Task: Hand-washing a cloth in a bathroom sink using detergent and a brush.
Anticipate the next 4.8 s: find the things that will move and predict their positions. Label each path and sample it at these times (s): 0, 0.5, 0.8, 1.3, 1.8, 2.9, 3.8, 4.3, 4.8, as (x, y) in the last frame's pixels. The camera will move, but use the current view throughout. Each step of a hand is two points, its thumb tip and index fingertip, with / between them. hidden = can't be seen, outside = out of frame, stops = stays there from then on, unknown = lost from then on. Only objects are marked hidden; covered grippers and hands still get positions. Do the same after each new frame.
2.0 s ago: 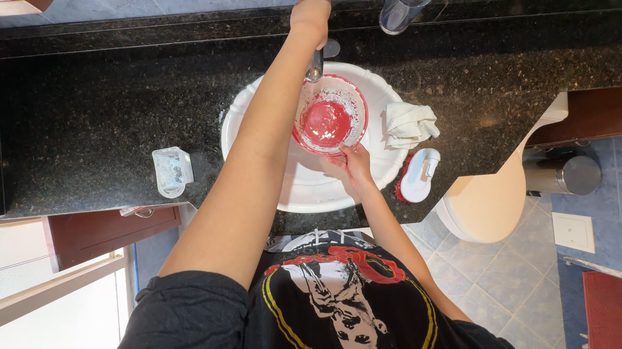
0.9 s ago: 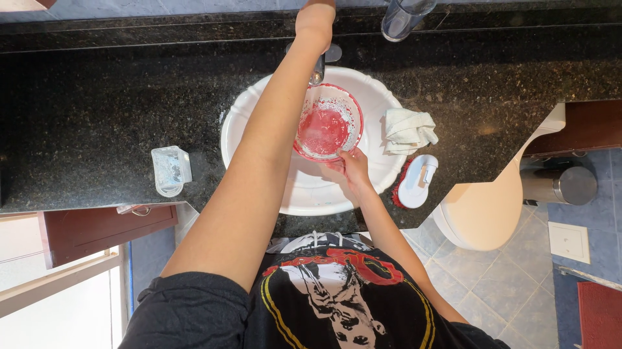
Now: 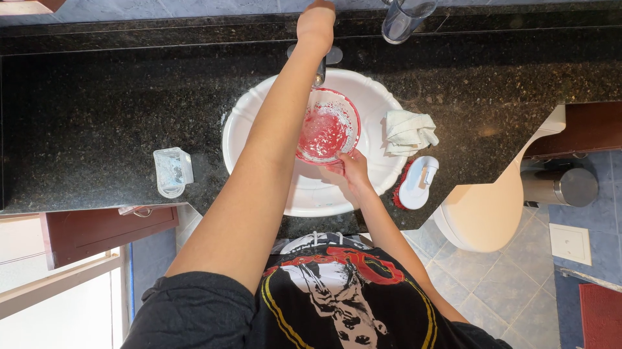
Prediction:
red plastic bowl: (325, 126) (325, 128) (327, 127) (324, 126) (322, 126) (323, 137) (316, 147) (314, 145) (335, 132)
chrome faucet lever: hidden hidden hidden hidden hidden (319, 41) (307, 47) stops
left hand: (316, 41)/(322, 34) (316, 36)/(323, 31) (316, 33)/(322, 29) (314, 36)/(321, 29) (312, 44)/(318, 36) (321, 55)/(325, 54) (249, 156)/(252, 151) (262, 162)/(263, 164) (265, 163)/(261, 162)
right hand: (339, 153)/(339, 148) (340, 155)/(339, 149) (341, 154)/(340, 150) (340, 155)/(339, 149) (338, 154)/(336, 149) (341, 163)/(339, 157) (341, 173)/(344, 168) (338, 171)/(340, 165) (354, 160)/(357, 156)

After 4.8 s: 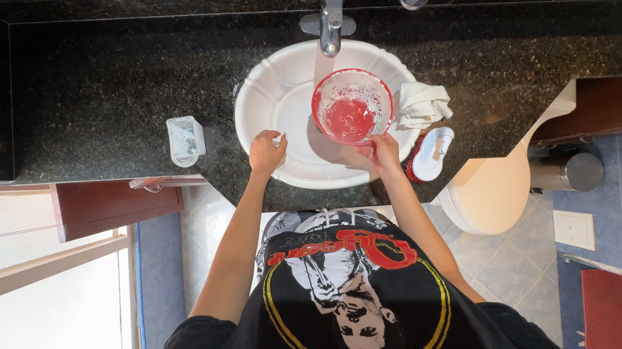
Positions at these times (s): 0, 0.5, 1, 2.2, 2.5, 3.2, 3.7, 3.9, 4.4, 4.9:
red plastic bowl: (353, 108) (347, 109) (336, 115) (328, 118) (336, 125) (337, 105) (338, 131) (344, 133) (348, 128) (344, 120)
left hand: (284, 137)/(279, 137) (285, 139)/(280, 139) (286, 139)/(280, 140) (333, 127)/(296, 114) (321, 138)/(323, 139) (329, 132)/(305, 116) (334, 137)/(312, 130) (329, 136)/(318, 142) (323, 138)/(327, 135) (330, 139)/(317, 130)
right hand: (372, 136)/(374, 132) (367, 134)/(369, 129) (360, 140)/(362, 134) (351, 144)/(348, 147) (361, 132)/(363, 138) (357, 138)/(362, 134) (361, 139)/(362, 143) (367, 137)/(368, 146) (374, 135)/(371, 145) (372, 136)/(370, 140)

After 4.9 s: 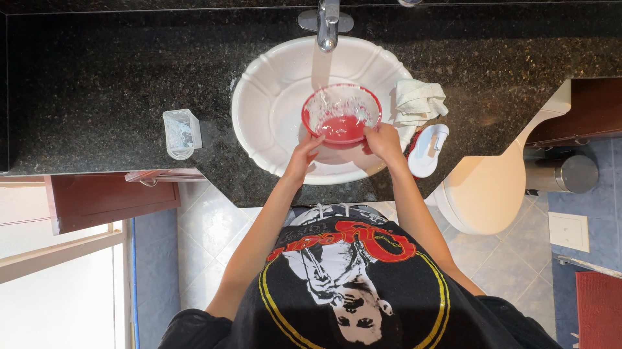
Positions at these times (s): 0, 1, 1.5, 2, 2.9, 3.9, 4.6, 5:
red plastic bowl: (341, 115) (323, 107) (322, 108) (324, 111) (319, 115) (324, 109) (351, 86) (352, 88)
left hand: (326, 134)/(314, 125) (296, 117)/(280, 113) (300, 121)/(284, 111) (309, 132)/(285, 117) (294, 143)/(276, 123) (301, 136)/(282, 116) (304, 135)/(290, 129) (304, 136)/(290, 129)
right hand: (369, 132)/(367, 136) (352, 132)/(352, 125) (353, 132)/(352, 125) (356, 133)/(353, 126) (343, 141)/(346, 142) (349, 137)/(355, 139) (384, 116)/(383, 118) (370, 126)/(374, 117)

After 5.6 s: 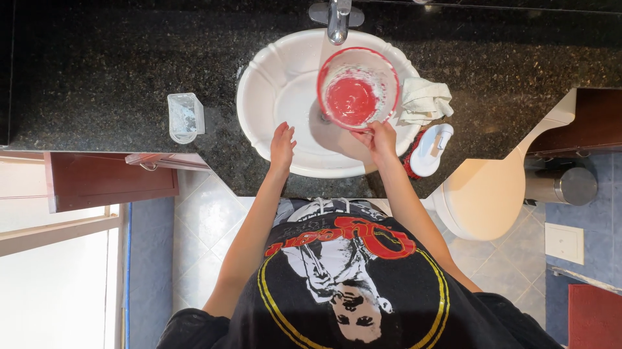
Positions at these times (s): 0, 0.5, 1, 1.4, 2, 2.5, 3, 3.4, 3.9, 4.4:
red plastic bowl: (358, 89) (349, 93) (338, 110) (333, 103) (330, 104) (328, 100) (324, 104) (328, 104) (340, 102) (352, 93)
right hand: (370, 123)/(373, 117) (364, 127)/(366, 122) (365, 132)/(366, 127) (356, 130)/(357, 126) (358, 129)/(358, 127) (352, 127)/(351, 124) (348, 130)/(349, 125) (350, 129)/(350, 125) (363, 127)/(363, 123) (376, 124)/(375, 125)

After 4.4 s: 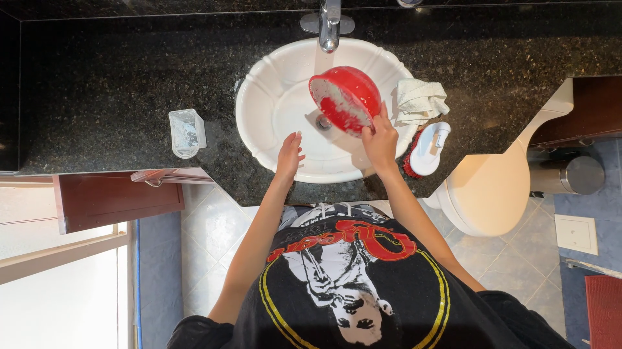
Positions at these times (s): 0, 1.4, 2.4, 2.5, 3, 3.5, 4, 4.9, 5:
red plastic bowl: (346, 99) (348, 94) (275, 106) (270, 104) (269, 94) (262, 99) (220, 112) (170, 126) (170, 126)
clear plastic scoop: (187, 133) (187, 133) (187, 133) (187, 133) (187, 133) (188, 130) (154, 130) (162, 119) (191, 113)
left hand: (299, 133)/(295, 135) (308, 132)/(304, 133) (260, 155)/(259, 150) (250, 163)/(245, 151) (196, 154)/(207, 160) (184, 147)/(199, 150) (163, 151)/(173, 151) (180, 145)/(187, 149) (203, 142)/(210, 149)
right hand: (372, 128)/(371, 128) (374, 120)/(377, 124) (310, 127)/(313, 127) (304, 129)/(308, 130) (298, 129)/(302, 133) (291, 133)/(295, 137) (257, 139)/(264, 144) (235, 139)/(242, 140) (233, 137)/(234, 145)

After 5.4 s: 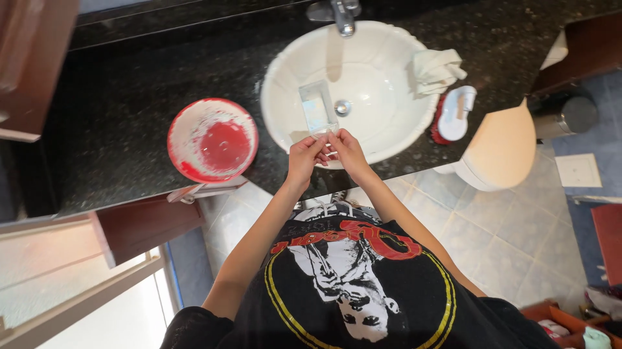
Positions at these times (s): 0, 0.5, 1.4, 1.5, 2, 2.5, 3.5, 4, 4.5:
clear plastic scoop: (319, 109) (368, 105) (415, 133) (417, 148) (459, 271) outside outside outside outside
left hand: (322, 138)/(326, 144) (370, 132)/(370, 140) (336, 152)/(336, 151) (338, 162)/(335, 167) (392, 231)/(381, 230) outside outside outside outside
right hand: (330, 132)/(328, 141) (373, 127)/(372, 129) (419, 153)/(415, 156) (417, 168)/(413, 171) (441, 284)/(436, 281) outside outside outside outside

